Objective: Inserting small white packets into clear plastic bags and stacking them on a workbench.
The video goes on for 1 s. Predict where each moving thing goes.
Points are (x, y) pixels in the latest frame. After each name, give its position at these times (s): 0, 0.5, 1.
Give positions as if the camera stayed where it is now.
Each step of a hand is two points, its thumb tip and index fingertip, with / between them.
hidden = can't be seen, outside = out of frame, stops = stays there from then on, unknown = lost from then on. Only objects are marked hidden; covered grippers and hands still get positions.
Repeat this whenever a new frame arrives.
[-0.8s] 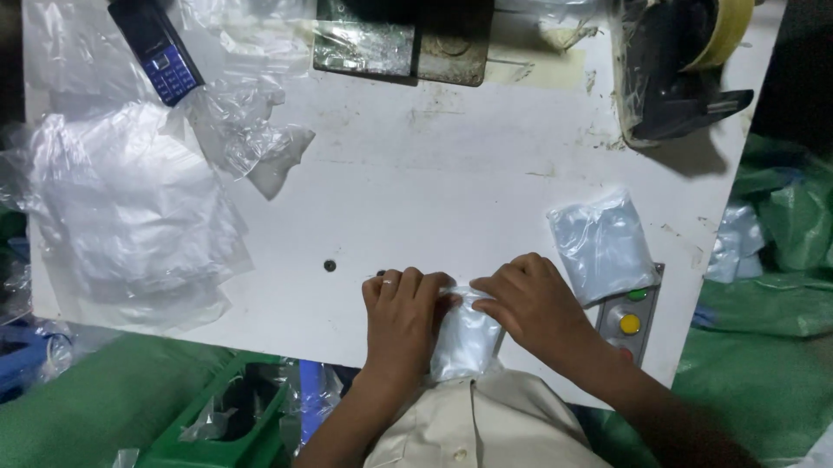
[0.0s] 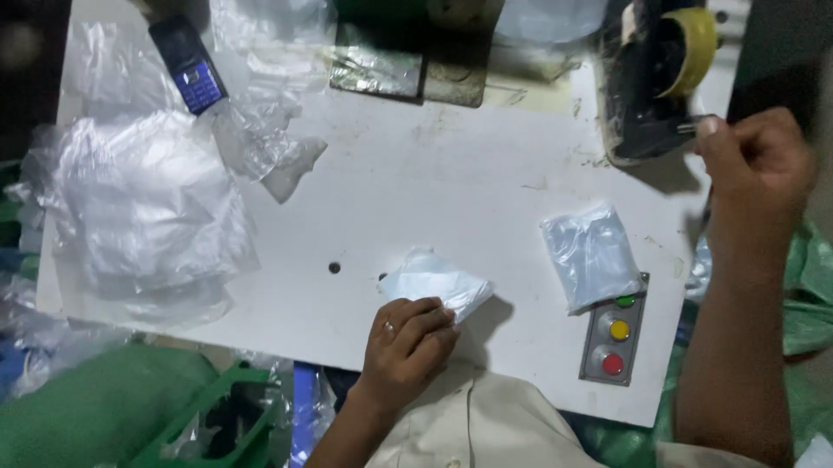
white packet in clear plastic bag: (436, 289) (439, 285) (512, 327)
small strip of clear tape: (690, 126) (479, 294) hidden
left hand: (456, 329)/(448, 337) (469, 324)/(467, 327) (468, 307)/(456, 299)
right hand: (702, 121)/(716, 151) (496, 294)/(501, 308) (513, 320)/(517, 310)

